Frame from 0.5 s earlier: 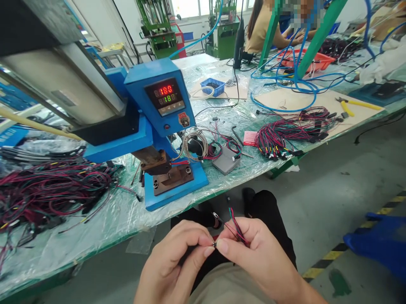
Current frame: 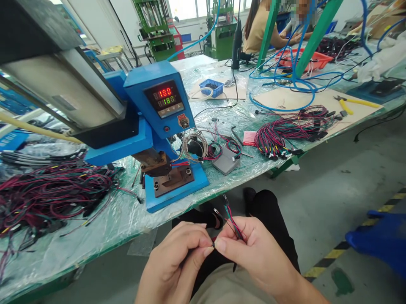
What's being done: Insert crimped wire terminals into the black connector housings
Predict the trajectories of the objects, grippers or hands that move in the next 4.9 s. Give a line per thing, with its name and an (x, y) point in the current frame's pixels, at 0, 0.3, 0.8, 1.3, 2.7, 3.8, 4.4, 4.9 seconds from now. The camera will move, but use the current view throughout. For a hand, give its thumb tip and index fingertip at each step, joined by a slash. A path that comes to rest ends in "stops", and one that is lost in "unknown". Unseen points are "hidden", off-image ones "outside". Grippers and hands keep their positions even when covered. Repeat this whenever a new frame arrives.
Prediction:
red, green and black wire harness with black connectors: (231, 230) (233, 228) (233, 229) (228, 228) (230, 226) (233, 222) (224, 226) (224, 225)
left hand: (205, 245)/(213, 252) (207, 246)/(213, 250) (206, 248)/(214, 255) (203, 236)/(207, 244) (211, 229)/(221, 232) (206, 222)/(217, 222) (204, 224)/(212, 222) (203, 222)/(212, 221)
right hand: (214, 241)/(223, 253) (215, 239)/(222, 250) (214, 243)/(222, 253) (213, 233)/(218, 246) (220, 231)/(217, 247) (225, 228)/(228, 223) (213, 231)/(219, 225) (213, 231)/(217, 221)

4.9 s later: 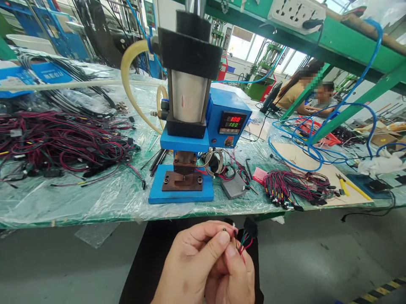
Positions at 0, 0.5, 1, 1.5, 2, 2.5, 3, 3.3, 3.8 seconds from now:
red, green and black wire harness with black connectors: (241, 243) (228, 238) (227, 236) (230, 239) (229, 240) (232, 241) (231, 239) (236, 241) (232, 241)
left hand: (231, 231)/(234, 234) (221, 226)/(222, 227) (213, 228)/(214, 229) (216, 229)/(216, 230) (217, 231)/(217, 235) (220, 233)/(221, 239) (222, 234)/(224, 232) (226, 230)/(226, 231) (223, 227)/(224, 231)
right hand: (228, 244)/(225, 238) (216, 241)/(205, 235) (229, 235)/(216, 236) (220, 235)/(209, 251) (224, 236)/(210, 251) (224, 236)/(213, 250) (228, 239)/(218, 256) (227, 236)/(224, 269) (220, 238)/(217, 273)

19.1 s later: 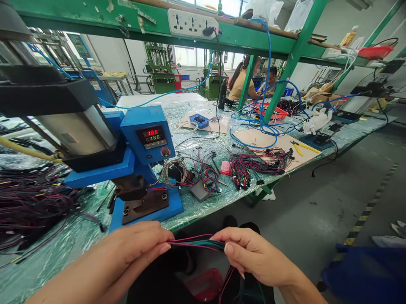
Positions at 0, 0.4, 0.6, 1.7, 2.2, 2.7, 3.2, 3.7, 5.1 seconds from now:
red, green and black wire harness with black connectors: (202, 243) (200, 250) (199, 250) (230, 252) (249, 238) (253, 245) (253, 227) (247, 221) (238, 235)
left hand: (163, 249)/(169, 256) (171, 243)/(174, 247) (184, 245)/(185, 260) (207, 220)/(217, 219) (222, 248)/(245, 245) (234, 247)/(220, 266) (212, 225)/(218, 220) (203, 219)/(209, 234) (229, 251)/(228, 259)
right hand: (224, 244)/(210, 247) (214, 266)/(215, 268) (218, 296)/(210, 247) (242, 225)/(252, 248) (268, 173)/(281, 196) (283, 193)/(292, 232) (297, 177)/(298, 206) (292, 179)/(291, 202) (275, 184)/(281, 204)

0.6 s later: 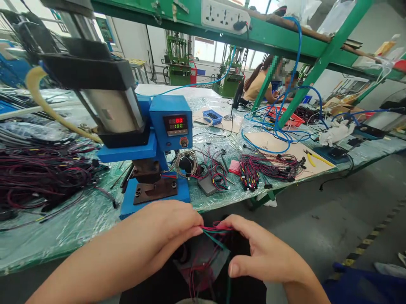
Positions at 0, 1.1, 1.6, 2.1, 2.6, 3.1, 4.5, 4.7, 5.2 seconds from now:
red, green and black wire harness with black connectors: (211, 236) (246, 241) (262, 233) (267, 239) (267, 223) (261, 216) (249, 229) (250, 230) (261, 244)
left hand: (199, 228)/(198, 242) (229, 207)/(236, 209) (234, 238)/(254, 240) (244, 239)/(227, 255) (222, 216)/(228, 213) (214, 209)/(218, 224) (240, 242)/(235, 250) (231, 227)/(230, 238) (216, 245)/(225, 247)
right hand: (226, 280)/(218, 236) (260, 219)/(264, 242) (290, 173)/(300, 197) (307, 194)/(315, 232) (322, 181)/(320, 208) (315, 182)/(311, 205) (294, 186)/(297, 206) (295, 190)/(299, 212) (335, 207)/(333, 245)

